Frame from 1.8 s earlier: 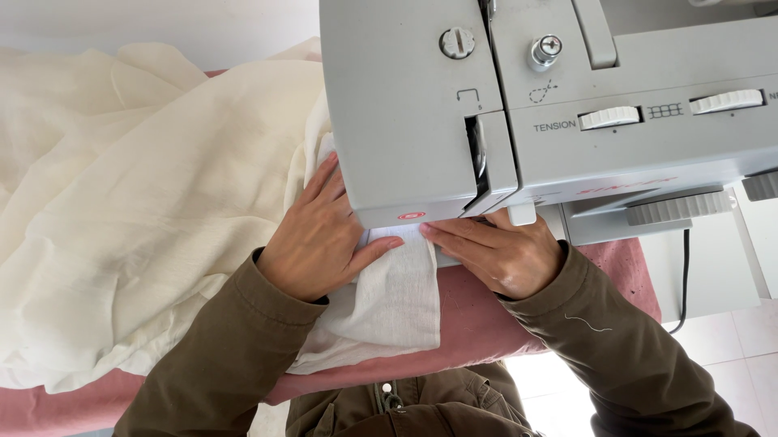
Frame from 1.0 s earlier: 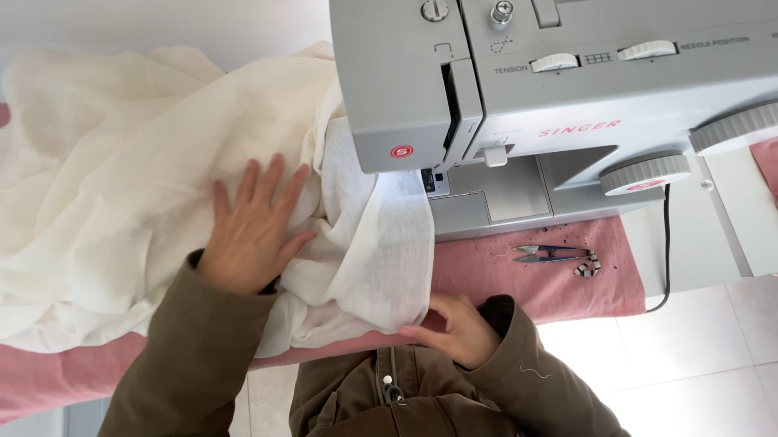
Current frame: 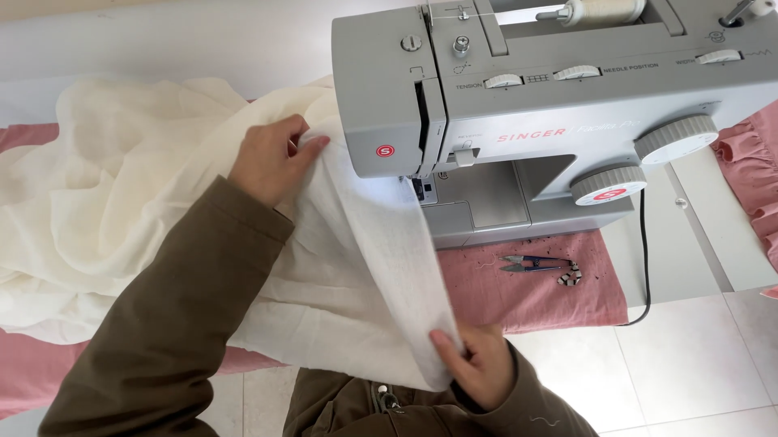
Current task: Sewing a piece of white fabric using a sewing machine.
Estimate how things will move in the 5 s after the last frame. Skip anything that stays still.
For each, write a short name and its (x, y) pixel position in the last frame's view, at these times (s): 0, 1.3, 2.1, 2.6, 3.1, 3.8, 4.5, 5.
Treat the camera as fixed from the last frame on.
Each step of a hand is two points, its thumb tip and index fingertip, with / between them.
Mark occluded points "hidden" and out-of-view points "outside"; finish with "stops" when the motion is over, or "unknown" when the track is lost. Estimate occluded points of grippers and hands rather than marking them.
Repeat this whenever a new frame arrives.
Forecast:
white fabric: (231, 225) (229, 206) (233, 204) (238, 203) (241, 201) (246, 195) (247, 187) (249, 185)
left hand: (327, 141)/(303, 148) (391, 267)/(400, 225) (401, 268)/(418, 226) (400, 267)/(420, 227) (398, 266)/(418, 223) (398, 245)/(396, 192) (370, 173)/(395, 153) (368, 163)/(393, 144)
right hand: (437, 338)/(435, 350) (426, 272)/(434, 263) (424, 287)/(441, 295) (451, 205)/(432, 185) (460, 204)/(420, 195) (454, 241)/(420, 223) (445, 237)/(422, 220) (440, 237)/(420, 219)

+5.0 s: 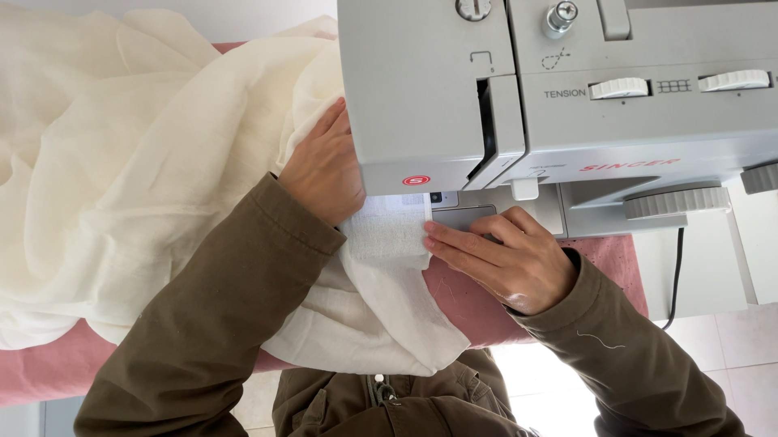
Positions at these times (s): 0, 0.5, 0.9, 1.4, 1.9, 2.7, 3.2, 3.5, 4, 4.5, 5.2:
white fabric: (207, 188) (208, 188) (208, 184) (208, 177) (206, 179) (197, 199) (190, 220) (199, 217) (201, 214) (195, 215) (202, 211)
left hand: (369, 152)/(402, 129) (384, 150)/(398, 115) (392, 128)/(391, 115) (402, 93)/(397, 95) (401, 88)/(388, 94) (374, 213)/(386, 155) (369, 296)/(387, 256) (389, 305)/(400, 260) (394, 312)/(418, 259) (395, 312)/(421, 266) (390, 273)/(398, 221)
right hand: (458, 258)/(434, 236) (450, 253)/(434, 225) (467, 230)/(439, 210) (462, 223)/(439, 204) (455, 216)/(447, 194) (452, 286)/(461, 267) (417, 333)/(436, 337) (420, 326)/(437, 332) (417, 327)/(434, 337) (461, 221)/(434, 205) (468, 274)/(425, 251)

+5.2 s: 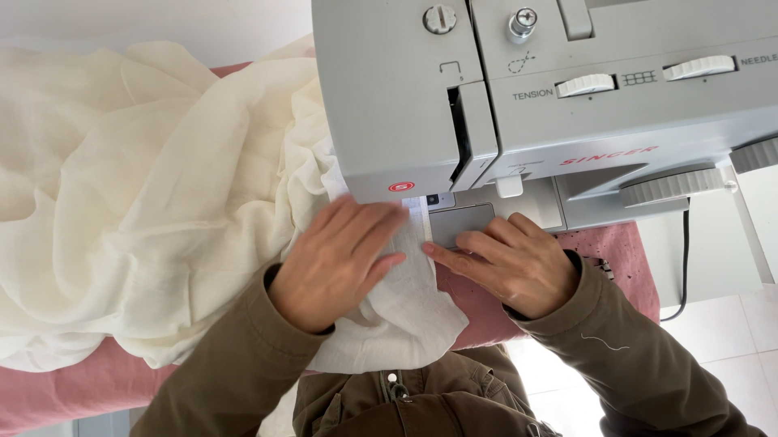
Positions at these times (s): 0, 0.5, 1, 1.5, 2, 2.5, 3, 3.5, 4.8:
white fabric: (213, 212) (214, 204) (216, 206) (214, 204) (215, 199) (215, 198) (210, 201) (206, 228) (205, 228)
left hand: (397, 265)/(402, 213) (400, 244)/(398, 200) (398, 235)/(405, 190) (388, 219)/(383, 188) (394, 201)/(403, 171) (384, 184)/(392, 148) (370, 168)/(386, 130) (392, 303)/(410, 259) (408, 301)/(432, 259)
right hand: (475, 262)/(430, 241) (468, 262)/(432, 239) (456, 262)/(430, 231) (456, 254)/(426, 217) (450, 238)/(428, 205) (448, 214)/(429, 186) (450, 211)/(444, 187) (429, 319)/(436, 303) (476, 262)/(449, 239)

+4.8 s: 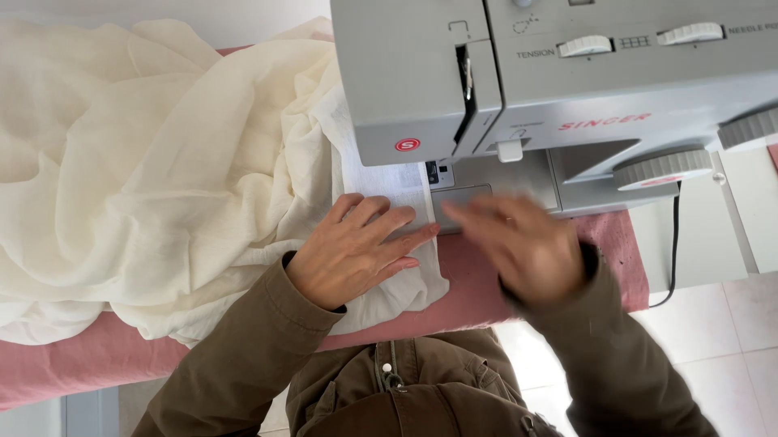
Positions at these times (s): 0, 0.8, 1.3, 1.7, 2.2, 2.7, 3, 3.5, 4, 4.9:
white fabric: (213, 188) (211, 188) (217, 174) (222, 171) (224, 168) (226, 167) (224, 167) (221, 166) (211, 173) (172, 245)
left hand: (409, 271)/(433, 228) (400, 242)/(411, 214) (394, 224)/(407, 184) (390, 218)/(400, 176) (387, 199)/(396, 157) (386, 187)/(388, 152) (382, 176)/(394, 141) (373, 156)/(392, 114) (367, 154)/(381, 118) (135, 176)/(125, 156)
right hand: (477, 230)/(452, 204) (476, 235)/(434, 221) (475, 232)/(435, 217) (472, 225)/(434, 206) (465, 209)/(431, 190) (456, 204)/(433, 185) (455, 194)/(431, 175) (452, 187)/(444, 169) (459, 184)/(444, 169) (428, 301)/(413, 269)

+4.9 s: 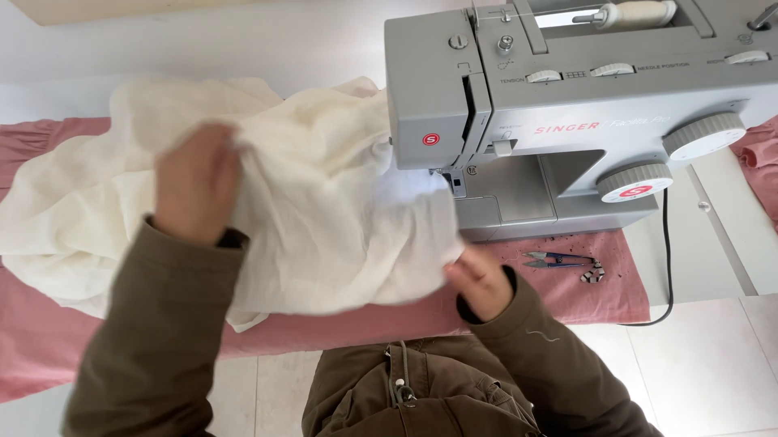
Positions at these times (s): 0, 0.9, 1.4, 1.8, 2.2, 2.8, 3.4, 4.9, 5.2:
white fabric: (249, 206) (254, 219) (259, 217) (277, 195) (279, 178) (284, 172) (287, 174) (293, 165) (292, 168)
left hand: (235, 150)/(233, 135) (239, 156)/(236, 102) (409, 261)/(412, 205) (428, 250)/(437, 210) (430, 245)/(445, 207) (429, 247)/(451, 207) (429, 246)/(452, 203) (421, 198)/(423, 171) (420, 192)/(412, 170)
right hand: (442, 280)/(429, 255) (452, 401)/(432, 358) (439, 260)/(437, 265) (455, 270)/(473, 281) (450, 272)/(470, 285) (482, 219)/(473, 204) (475, 189)/(464, 175) (480, 220)/(448, 203) (481, 216)/(447, 198)

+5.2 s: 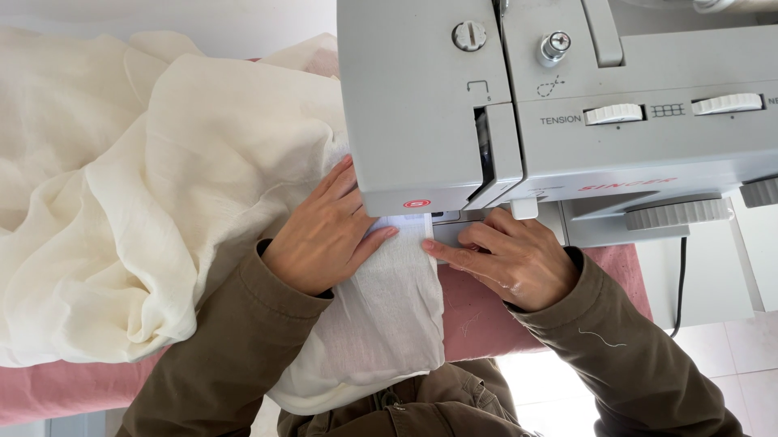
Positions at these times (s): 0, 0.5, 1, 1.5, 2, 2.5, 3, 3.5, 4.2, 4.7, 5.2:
white fabric: (213, 212) (213, 215) (215, 215) (216, 214) (211, 217) (199, 250) (194, 265) (204, 258) (202, 248) (199, 246) (199, 239)
left hand: (392, 233)/(382, 200) (390, 223)/(395, 184) (381, 207)/(395, 176) (372, 192)/(395, 160) (368, 172)/(394, 135) (389, 327)/(408, 278) (390, 330)/(410, 284) (399, 320)/(418, 282) (404, 317)/(433, 276) stops
right hand: (470, 256)/(427, 241) (460, 247)/(426, 230) (460, 237)/(429, 219) (453, 226)/(434, 205) (453, 213)/(447, 192) (431, 322)/(416, 318) (447, 337)/(463, 344) (436, 353)/(458, 374) (445, 353)/(442, 354) (455, 242)/(429, 219) (457, 243)/(421, 225)

